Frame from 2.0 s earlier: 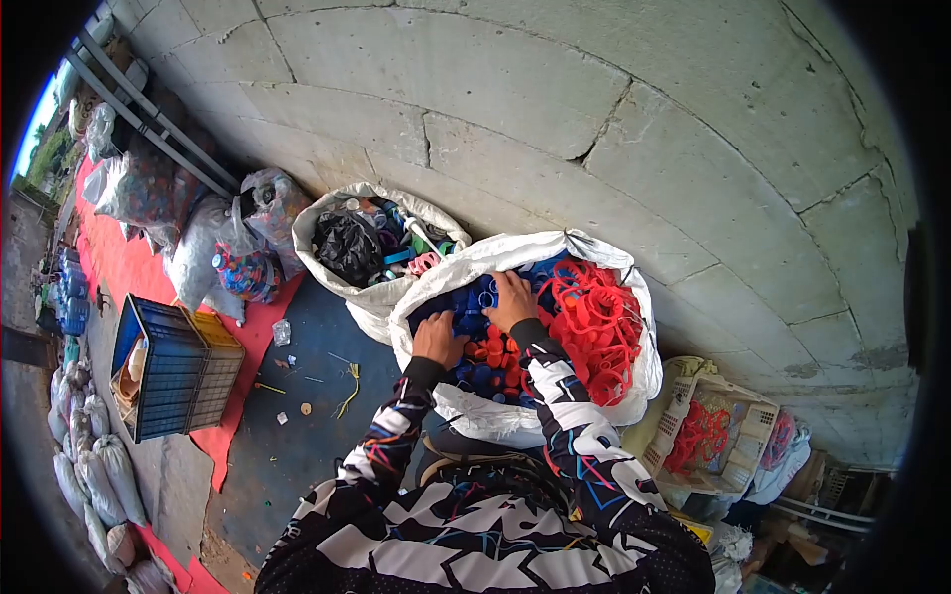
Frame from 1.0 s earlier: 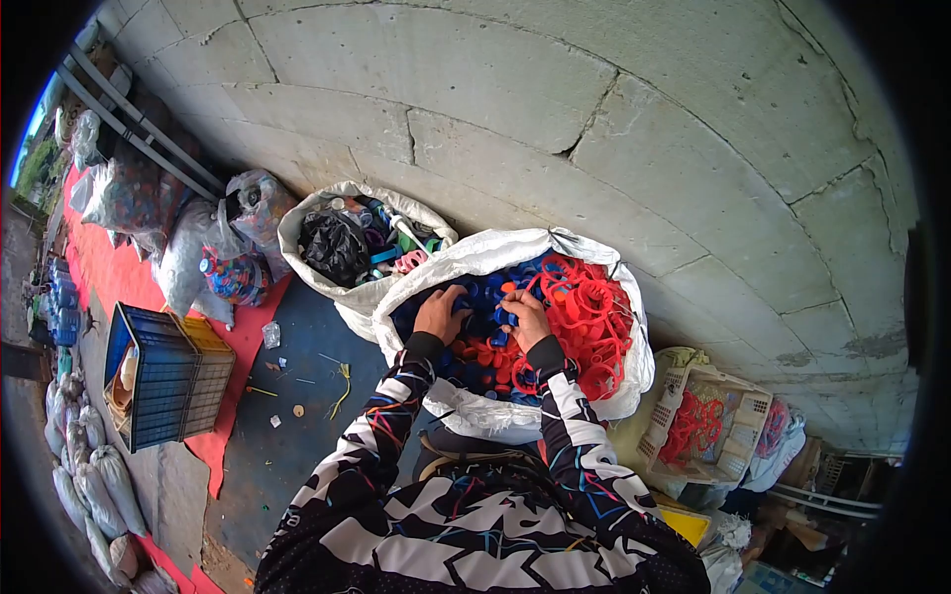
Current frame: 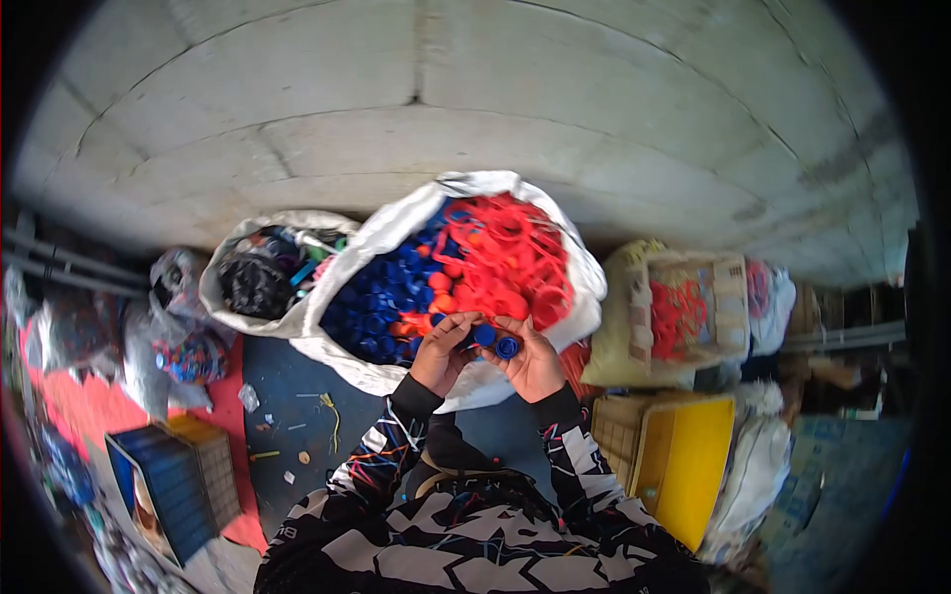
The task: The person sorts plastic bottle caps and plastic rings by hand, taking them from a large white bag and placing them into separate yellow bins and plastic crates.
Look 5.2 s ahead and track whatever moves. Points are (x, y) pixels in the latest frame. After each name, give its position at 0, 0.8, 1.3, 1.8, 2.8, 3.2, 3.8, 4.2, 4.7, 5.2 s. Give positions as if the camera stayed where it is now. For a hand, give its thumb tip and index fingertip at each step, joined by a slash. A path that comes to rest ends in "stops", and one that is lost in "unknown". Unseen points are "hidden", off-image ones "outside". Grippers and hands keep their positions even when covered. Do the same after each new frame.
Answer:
handful of dark blue caps: (493, 342) outside outside outside hidden hidden hidden hidden hidden hidden
left hand: (464, 323)/(475, 315) outside outside (603, 576)/(599, 579) (489, 399)/(478, 375) (500, 399)/(478, 400) (495, 408)/(486, 399) (478, 378)/(482, 362) (489, 372)/(498, 358) (486, 374)/(492, 361)
right hand: (534, 319)/(499, 321) outside outside outside/(586, 593) (497, 342)/(488, 328) (535, 394)/(532, 383) (531, 386)/(525, 374) (532, 363)/(523, 338) (532, 355)/(519, 340) (541, 347)/(533, 331)

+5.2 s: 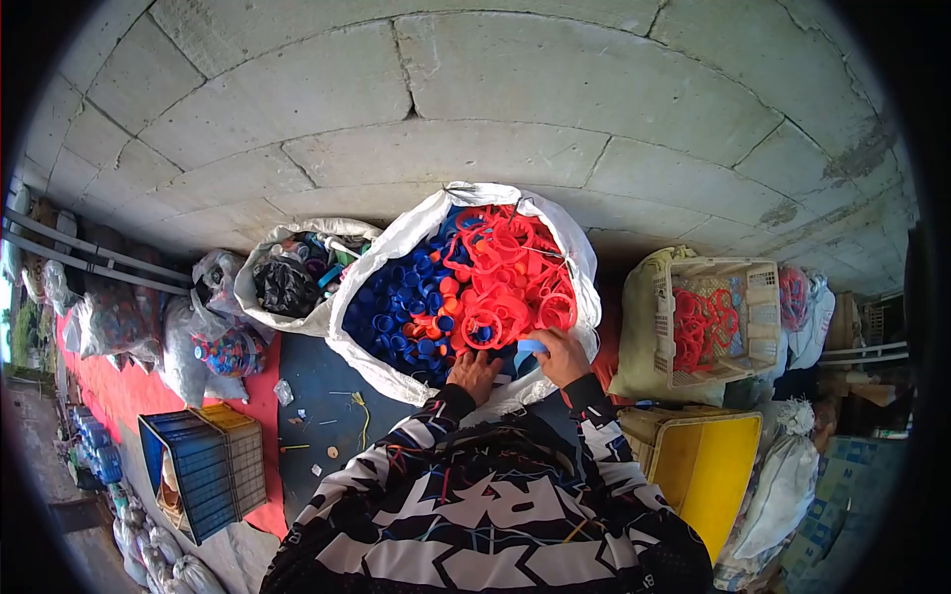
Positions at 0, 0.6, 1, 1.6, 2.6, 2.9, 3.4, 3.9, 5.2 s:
blue lid with white label: hidden (476, 344) (479, 340) (661, 423) hidden hidden hidden hidden hidden
blue lid with tab: (529, 352) (527, 340) (530, 357) (631, 427) (674, 452) stops
small light blue cap: hidden hidden hidden hidden hidden (520, 358) (497, 364) (476, 369) (469, 358)
left hand: (490, 378)/(496, 365) (472, 347)/(477, 346) (468, 339)/(483, 341) (660, 417)/(662, 422) (671, 450)/(667, 456) (594, 422)/(593, 425) (471, 341)/(477, 323) (436, 313)/(433, 308) (435, 349)/(443, 364)
right hand: (541, 352)/(533, 336) (532, 340)/(532, 329) (533, 359)/(533, 345) (671, 451)/(670, 443) (684, 470)/(690, 466) (656, 403)/(667, 390) (495, 349)/(492, 326) (480, 368)/(476, 362) (455, 360)/(457, 359)

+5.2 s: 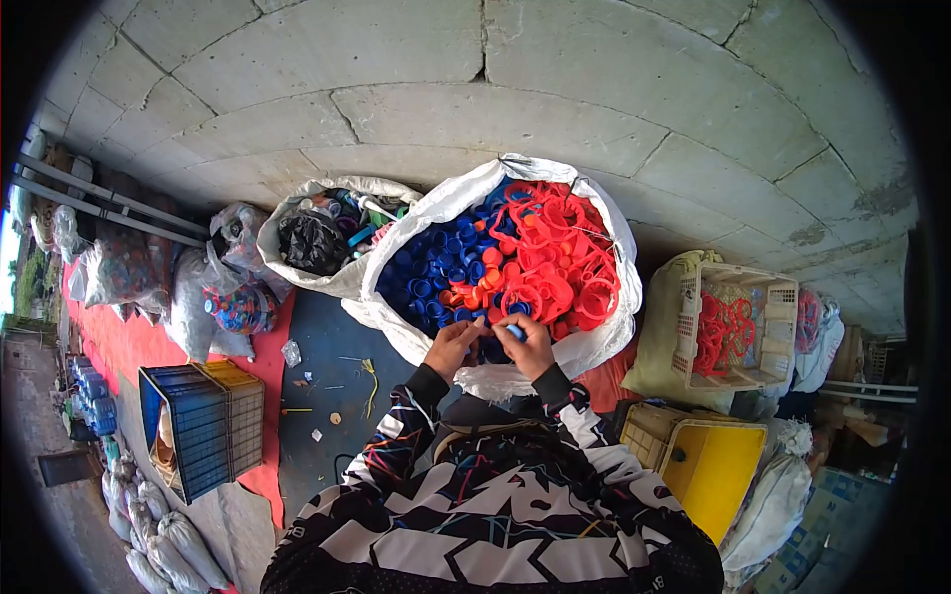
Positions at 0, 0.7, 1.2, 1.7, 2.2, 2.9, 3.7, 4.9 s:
small light blue cap: (516, 331) hidden hidden hidden hidden (687, 466) hidden hidden
translucent blue cap: hidden hidden hidden (528, 345) (538, 353) (630, 406) (672, 444) (672, 444)
left hand: (479, 319)/(485, 336) (505, 339)/(496, 337) (479, 314)/(478, 320) (495, 324)/(495, 328) (549, 335)/(558, 334) (692, 419)/(690, 429) (697, 431)/(692, 439) (512, 313)/(491, 300)
right hand: (497, 333)/(498, 332) (540, 348)/(542, 342) (533, 344)/(536, 338) (545, 338)/(551, 339) (577, 343)/(579, 343) (676, 466)/(686, 455) (683, 464)/(686, 458) (577, 296)/(588, 295)

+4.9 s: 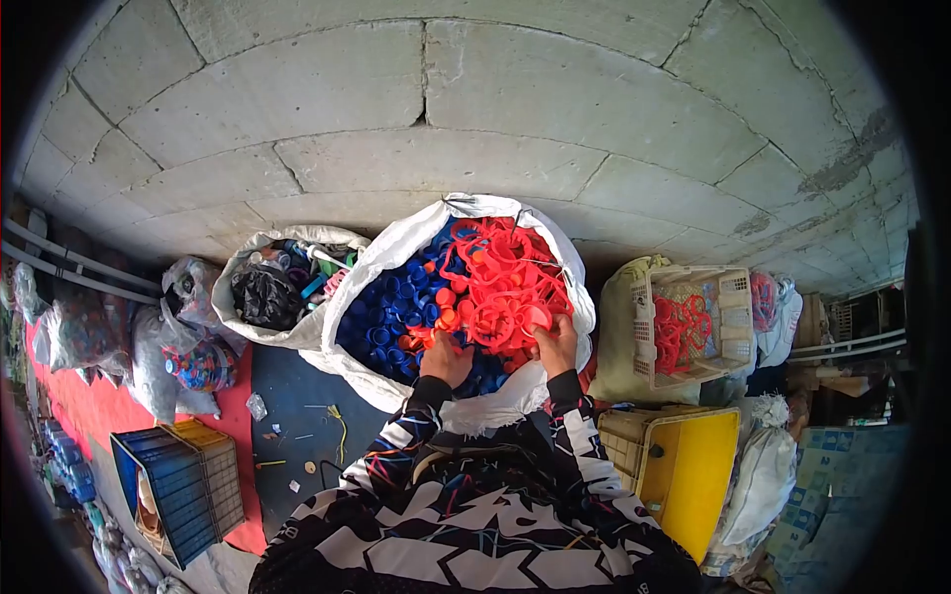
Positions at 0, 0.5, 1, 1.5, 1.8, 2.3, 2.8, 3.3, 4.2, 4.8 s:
bunch of red plastic rings: (508, 319) (541, 319) (551, 302) (629, 313) (685, 340) (699, 323) hidden hidden hidden hidden
bunch of red plastic rings: hidden hidden hidden hidden hidden hidden hidden (487, 266) (484, 243) (487, 239)
left hand: (471, 350)/(450, 340) (504, 274)/(499, 260) (471, 270)/(468, 271) (603, 317)/(607, 316) (661, 332)/(665, 331) (666, 337)/(666, 338) (513, 305)/(515, 314) (463, 283)/(470, 271) (443, 329)/(453, 314) (439, 327)/(446, 308)
right hand: (533, 325)/(543, 322) (565, 326)/(573, 329) (579, 318)/(588, 322) (651, 334)/(655, 341) (693, 367)/(692, 366) (692, 364)/(690, 362) (589, 292)/(591, 278) (496, 283)/(499, 261) (479, 266)/(484, 254) (493, 246)/(498, 242)

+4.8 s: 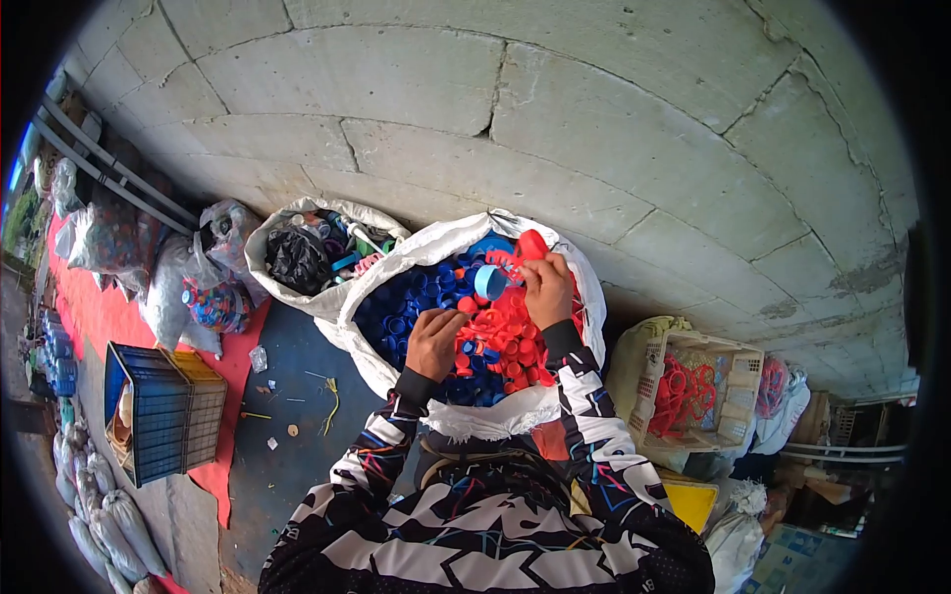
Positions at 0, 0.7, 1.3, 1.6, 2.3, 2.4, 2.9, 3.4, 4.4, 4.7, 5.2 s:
bunch of red plastic rings: (520, 261) (620, 327) (709, 410) (712, 408) hidden hidden hidden hidden hidden hidden hidden
large light blue cap: (490, 282) (442, 287) (442, 287) (442, 287) (442, 287) (442, 287) (438, 274) (452, 302) (454, 365) (446, 372) (446, 375)
large light blue cap: hidden (516, 277) (516, 277) (516, 277) (516, 277) (516, 277) (509, 269) (531, 302) (468, 328) (451, 334) (452, 338)
left hand: (453, 332)/(465, 316) (542, 348)/(564, 339) (682, 403)/(696, 403) (704, 409)/(715, 401) (505, 323)/(505, 310) (471, 318)/(468, 302) (441, 294)/(439, 286) (450, 283)/(446, 290) (465, 324)/(466, 325) (443, 329)/(454, 329) unknown
right hand: (523, 269)/(530, 267) (669, 365)/(666, 361) (703, 453)/(704, 447) (713, 444)/(714, 441) (620, 316)/(622, 305) (566, 294)/(562, 285) (519, 283)/(511, 277) (551, 291)/(540, 295) (488, 385)/(491, 373) (486, 400)/(478, 388) (484, 395)/(476, 386)

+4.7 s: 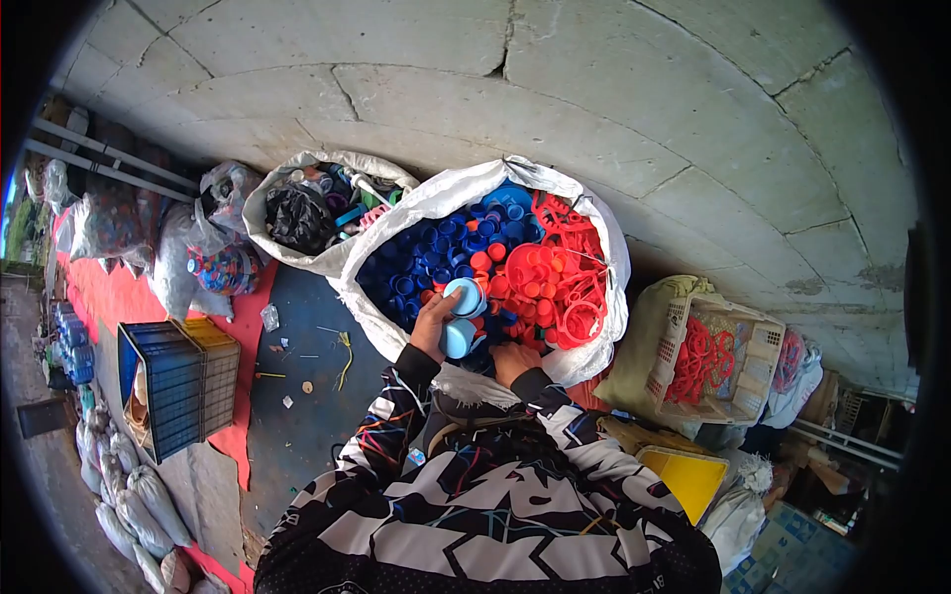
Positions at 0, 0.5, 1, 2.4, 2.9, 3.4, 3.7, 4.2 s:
large light blue cap: (458, 337) (458, 341) (458, 344) (598, 456) (630, 521) hidden hidden hidden
large light blue cap: (464, 297) (464, 301) (464, 304) (627, 440) (649, 522) hidden hidden hidden
small bright blue cap: hidden hidden (498, 353) (628, 482) (628, 548) hidden hidden hidden
right hand: (501, 365)/(492, 351) (499, 359)/(490, 349) (501, 360)/(495, 338) (646, 489)/(643, 472) (612, 559)/(620, 550) (642, 511)/(650, 497) (595, 414)/(607, 397) (471, 318)/(466, 301)

